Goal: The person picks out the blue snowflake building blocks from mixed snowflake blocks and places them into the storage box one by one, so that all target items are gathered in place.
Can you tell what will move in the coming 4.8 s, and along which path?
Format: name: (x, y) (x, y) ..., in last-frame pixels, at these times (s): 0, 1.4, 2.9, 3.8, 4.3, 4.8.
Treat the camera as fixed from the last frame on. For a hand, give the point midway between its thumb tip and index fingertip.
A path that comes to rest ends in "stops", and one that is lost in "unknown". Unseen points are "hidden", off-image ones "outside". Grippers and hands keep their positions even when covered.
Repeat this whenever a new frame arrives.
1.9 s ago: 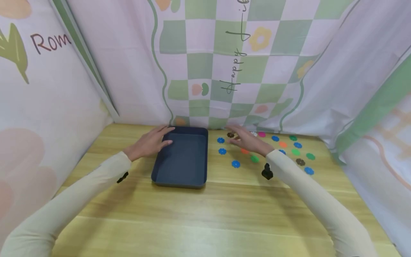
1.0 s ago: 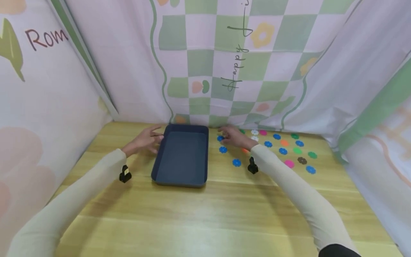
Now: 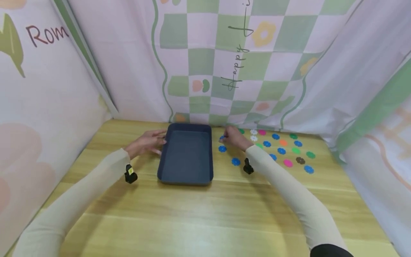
blue snowflake block: (222, 138) (186, 132) (177, 135) stops
right hand: (233, 141) (197, 132) (204, 130) (231, 138) (232, 148) (231, 151)

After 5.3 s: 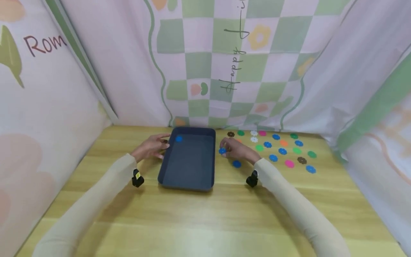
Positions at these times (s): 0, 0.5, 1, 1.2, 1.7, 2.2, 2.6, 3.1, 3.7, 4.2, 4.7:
blue snowflake block: (222, 151) (223, 151) (224, 151) (223, 152) (222, 141) (207, 129) (194, 134) (177, 145) stops
right hand: (230, 151) (230, 152) (231, 152) (232, 151) (234, 138) (219, 126) (205, 132) (188, 144) (188, 144) (191, 139) (210, 131)

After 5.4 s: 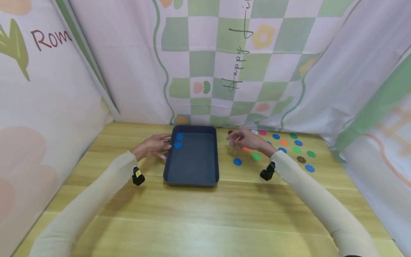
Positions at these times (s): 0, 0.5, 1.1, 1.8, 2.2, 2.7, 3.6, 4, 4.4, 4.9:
blue snowflake block: (238, 162) (238, 162) (236, 161) (238, 160) (237, 159) (241, 158) (213, 138) (194, 141) (184, 143) (178, 151)
right hand: (238, 141) (246, 154) (243, 161) (245, 162) (246, 163) (251, 156) (225, 136) (206, 137) (195, 141) (189, 149)

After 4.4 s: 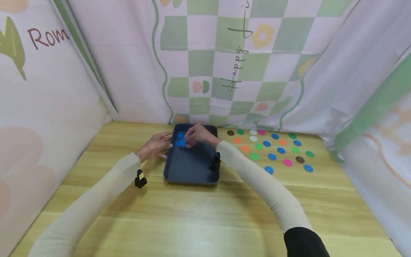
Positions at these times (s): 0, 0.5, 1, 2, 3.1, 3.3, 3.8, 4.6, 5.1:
blue snowflake block: (182, 143) (176, 151) (176, 152) (185, 155) stops
right hand: (194, 141) (188, 149) (189, 150) (188, 147) (238, 134) (252, 135) (273, 146) (275, 169) (277, 168)

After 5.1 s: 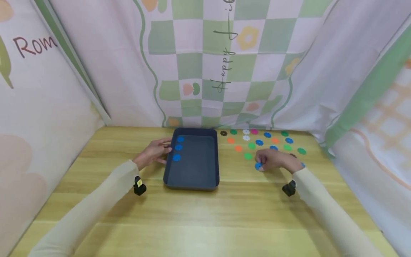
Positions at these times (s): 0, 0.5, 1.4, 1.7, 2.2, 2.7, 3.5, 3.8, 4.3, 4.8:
blue snowflake block: (259, 166) (258, 161) (219, 137) (207, 137) (188, 147) (178, 162) (177, 166) stops
right hand: (268, 167) (267, 161) (230, 136) (219, 137) (199, 145) (190, 158) (188, 163) (188, 162) (200, 148) (223, 138)

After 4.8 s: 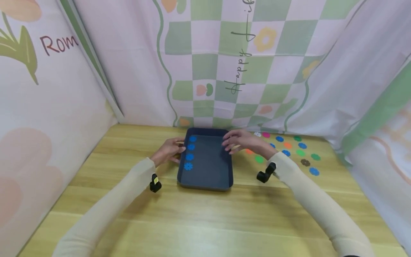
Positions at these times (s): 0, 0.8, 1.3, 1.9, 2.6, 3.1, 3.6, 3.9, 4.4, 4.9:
blue snowflake block: (277, 159) (277, 159) (277, 159) (275, 157) (275, 156) (260, 153) (234, 151) (219, 154) (201, 165) (190, 173)
right hand: (234, 139) (273, 140) (286, 152) (284, 157) (284, 157) (271, 153) (246, 151) (231, 152) (211, 161) (201, 170)

